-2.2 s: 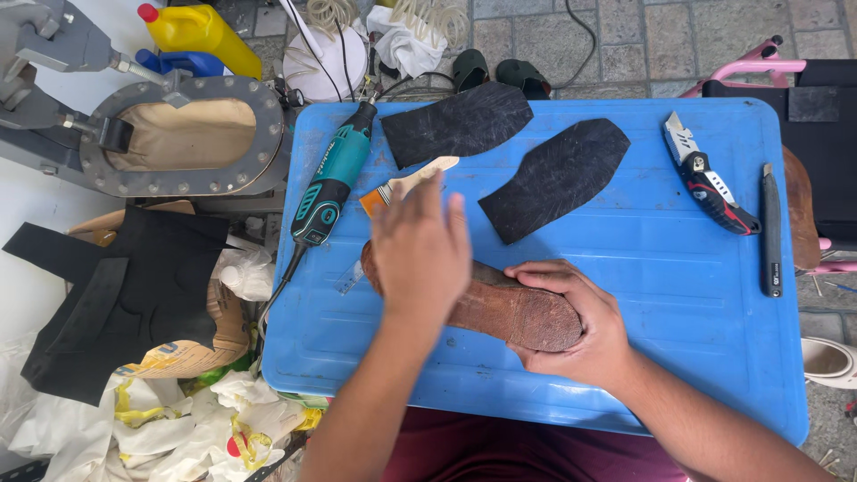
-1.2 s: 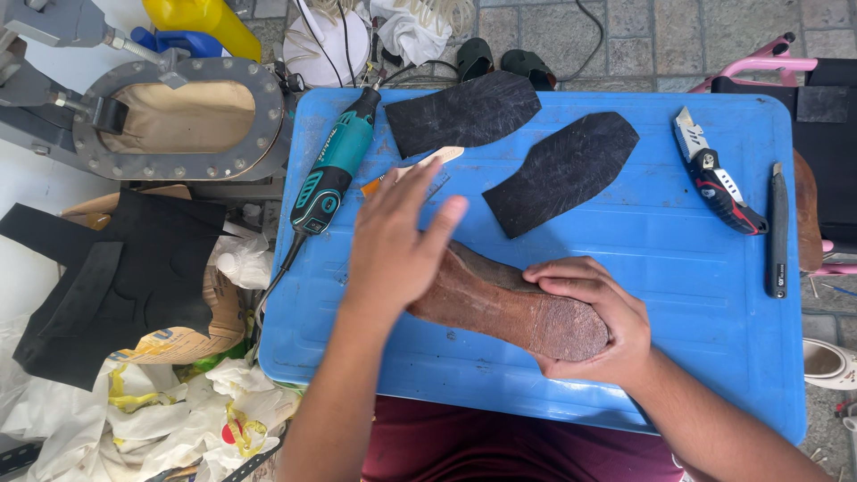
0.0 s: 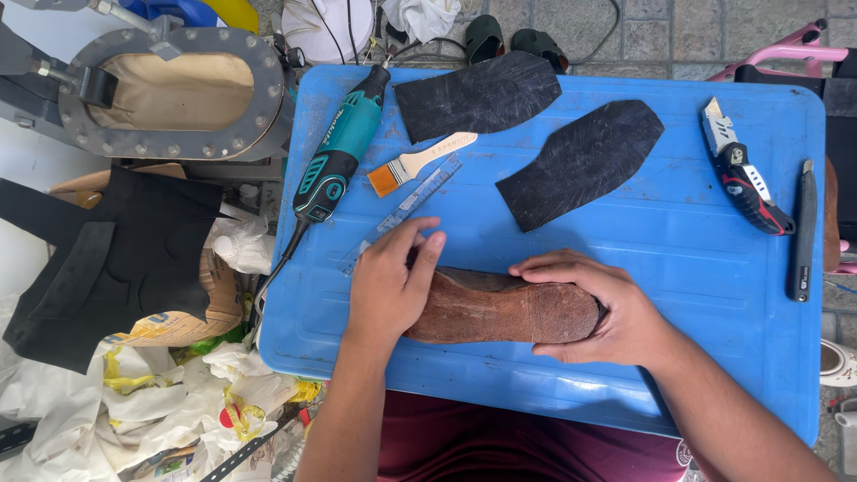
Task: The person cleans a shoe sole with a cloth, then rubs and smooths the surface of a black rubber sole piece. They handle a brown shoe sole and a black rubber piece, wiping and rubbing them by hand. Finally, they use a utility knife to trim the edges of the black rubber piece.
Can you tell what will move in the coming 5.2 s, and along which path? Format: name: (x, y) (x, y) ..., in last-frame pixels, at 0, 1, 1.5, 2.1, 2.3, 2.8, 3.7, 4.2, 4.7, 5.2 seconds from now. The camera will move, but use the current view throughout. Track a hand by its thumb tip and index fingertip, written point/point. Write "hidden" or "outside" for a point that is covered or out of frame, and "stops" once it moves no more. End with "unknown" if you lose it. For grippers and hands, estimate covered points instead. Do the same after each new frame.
brown-soled shoe: (485, 308) (482, 318) (444, 310) (481, 315) (434, 316) (472, 315) (477, 308) (478, 307) (427, 293) (447, 290)
left hand: (441, 237)/(435, 225) (446, 279)/(437, 201) (601, 299)/(538, 189) (521, 333)/(483, 223) (597, 351)/(566, 225) (444, 346)/(403, 234) (486, 363)/(408, 253) (491, 352)/(404, 253) (570, 384)/(487, 262) (564, 409)/(498, 284)
right hand: (534, 354)/(523, 276) (552, 350)/(527, 279) (544, 347)/(534, 278) (546, 350)/(525, 279) (540, 349)/(528, 262) (547, 349)/(524, 281) (543, 341)/(526, 275) (538, 338)/(525, 273) stops

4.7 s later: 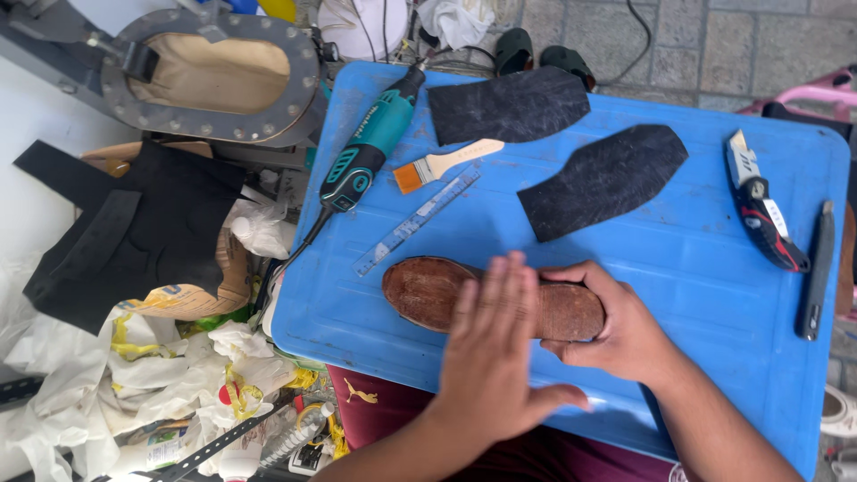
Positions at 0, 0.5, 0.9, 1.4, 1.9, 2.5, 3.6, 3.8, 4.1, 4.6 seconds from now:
brown-soled shoe: (455, 295) (476, 294) (490, 303) (509, 300) (760, 294) outside outside stops
black rubber sole piece: (604, 181) (604, 181) (604, 181) (604, 181) (604, 181) (604, 181) (591, 207) (591, 218) (604, 232) (621, 220)
left hand: (582, 402)/(512, 273) (573, 427)/(521, 296) (528, 385)/(448, 275) (492, 323)/(425, 234) (481, 309)/(448, 223) (570, 315)/(558, 311) (587, 281)/(545, 175) (589, 291)/(532, 185) (600, 301)/(532, 193) (632, 302)/(623, 204)
right hand: (554, 349)/(550, 280) (550, 349)/(547, 281) (547, 348)/(547, 281) (559, 347)/(557, 278) (760, 388)/(801, 299) outside (688, 260)/(662, 232) (682, 261)/(656, 237) (736, 238)/(631, 217) (736, 219)/(632, 196)

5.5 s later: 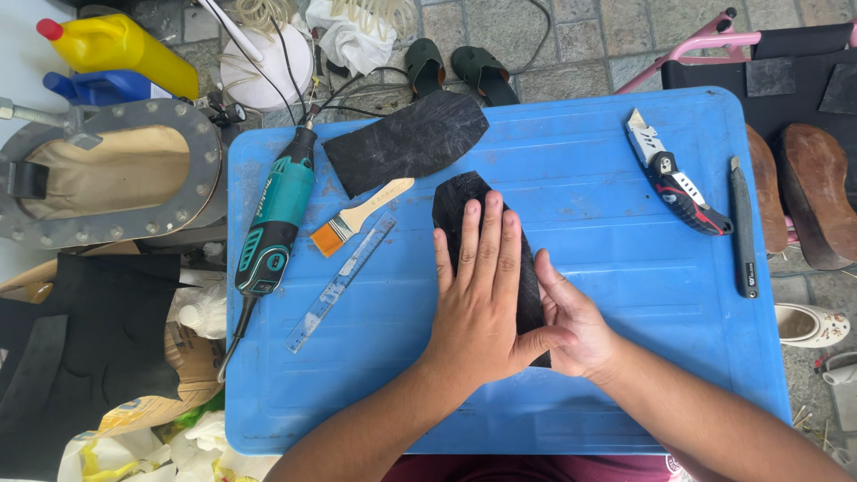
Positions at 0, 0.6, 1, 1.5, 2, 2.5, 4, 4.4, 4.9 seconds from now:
black rubber sole piece: (516, 261) (515, 273) (494, 289) (502, 223) (531, 255) (528, 315) (490, 236) (544, 280) (548, 287)
left hand: (571, 339)/(505, 219) (571, 317)/(484, 198) (510, 211)/(423, 122) (646, 358)/(563, 213) (548, 223)/(476, 122) (603, 237)/(518, 118) (638, 306)/(557, 168) (566, 234)/(491, 148) (607, 233)/(579, 127)
right hand: (546, 254)/(489, 254) (535, 264)/(474, 271) (536, 266)/(474, 280) (576, 236)/(509, 216) (576, 232)/(500, 236) (567, 234)/(491, 242) (594, 249)/(523, 214) (579, 248)/(521, 240) (581, 237)/(517, 221)

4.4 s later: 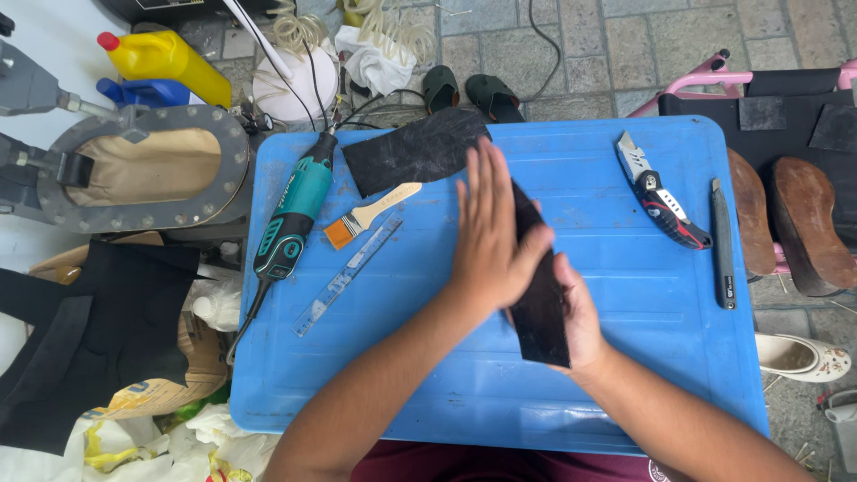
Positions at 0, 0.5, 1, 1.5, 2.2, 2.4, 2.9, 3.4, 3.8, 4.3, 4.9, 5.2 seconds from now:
black rubber sole piece: (536, 278) (543, 286) (502, 254) (456, 267) (457, 277) (422, 234) (431, 233) (442, 243) (476, 319) (475, 239) (582, 183) (576, 188)
black rubber sole piece: (416, 151) (416, 151) (416, 151) (416, 151) (416, 151) (416, 151) (416, 151) (416, 151) (416, 151) (416, 151) (447, 145) (455, 125)
left hand: (558, 236)/(493, 156) (596, 237)/(574, 140) (437, 219)/(507, 215) (441, 221)/(513, 206) (430, 211)/(497, 204) (394, 200)/(466, 182) (408, 211)/(479, 197) (421, 212)/(481, 198) (451, 230)/(516, 223) (467, 224)/(460, 197) (444, 193)/(430, 98) (463, 176)/(442, 67)
right hand: (570, 252)/(517, 242) (573, 241)/(515, 226) (531, 253)/(529, 207) (440, 305)/(471, 203) (433, 269)/(474, 169) (407, 382)/(429, 257) (405, 348)/(450, 231) (428, 311)/(476, 197) (424, 237)/(472, 134) (523, 281)/(513, 268) (597, 230)/(636, 182) (583, 238)/(597, 203)

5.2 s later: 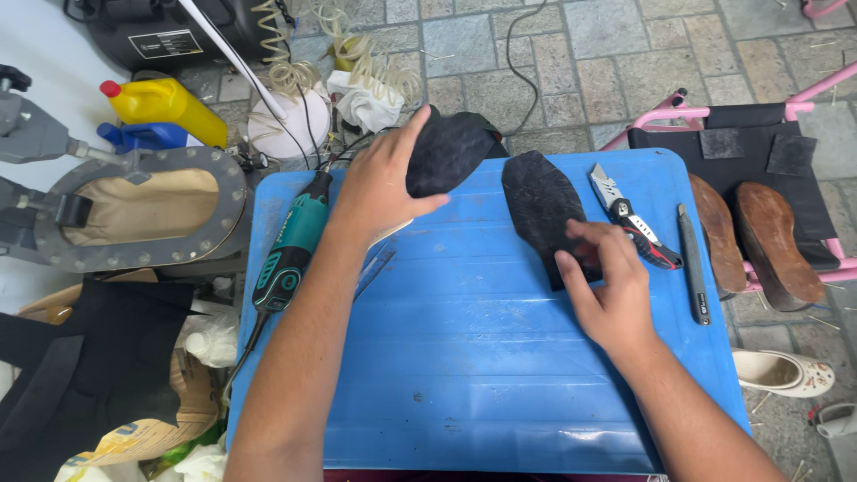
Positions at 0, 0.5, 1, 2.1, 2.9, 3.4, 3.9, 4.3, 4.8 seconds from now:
black rubber sole piece: (435, 158) (503, 240) (473, 207) (463, 312) (497, 317) (526, 260) (532, 271) (533, 257) (522, 248)
left hand: (445, 203)/(422, 105) (531, 297)/(472, 217) (596, 323)/(511, 217) (457, 203)/(429, 158) (514, 256)/(486, 190) outside/(585, 374) (505, 336)/(517, 305) (488, 319)/(473, 310) (468, 309)/(457, 304)
right hand: (560, 260)/(571, 226) (556, 226)/(498, 216) (546, 245)/(484, 221) (500, 301)/(441, 279) (525, 258)/(476, 262) (579, 222)/(506, 201) (588, 225)/(497, 214) (588, 234)/(530, 222) (531, 269)/(529, 242)

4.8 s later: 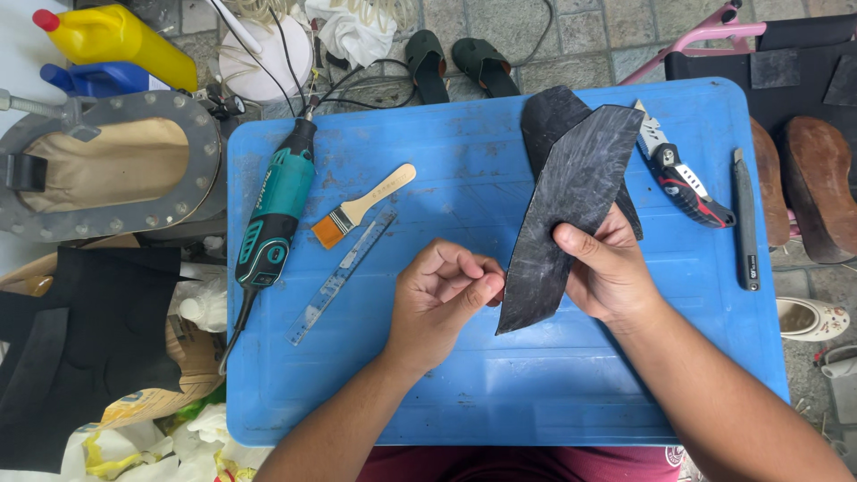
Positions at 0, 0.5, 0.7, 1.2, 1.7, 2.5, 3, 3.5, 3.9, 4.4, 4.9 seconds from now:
black rubber sole piece: (565, 214) (492, 266) (479, 302) (434, 244) (442, 233) (496, 297) (480, 290) (481, 289) (482, 286) (481, 289) (478, 294)
left hand: (492, 280)/(479, 274) (469, 253)/(459, 246) (443, 230)/(439, 251) (356, 197)/(371, 201) (349, 195)/(365, 198) (344, 230)/(370, 242) (419, 262)/(400, 229) (426, 254)/(415, 235) (442, 266)/(428, 235) (443, 260)/(432, 234) (443, 255)/(431, 230)
right hand: (563, 232)/(560, 200) (514, 264)/(492, 253) (493, 308)/(474, 290) (507, 277)/(497, 263) (535, 245)/(520, 237) (524, 302)/(511, 279) (512, 303)/(519, 295) (507, 301)/(516, 294) (513, 296)/(513, 288) (507, 297)/(512, 294) (501, 298)/(504, 295)

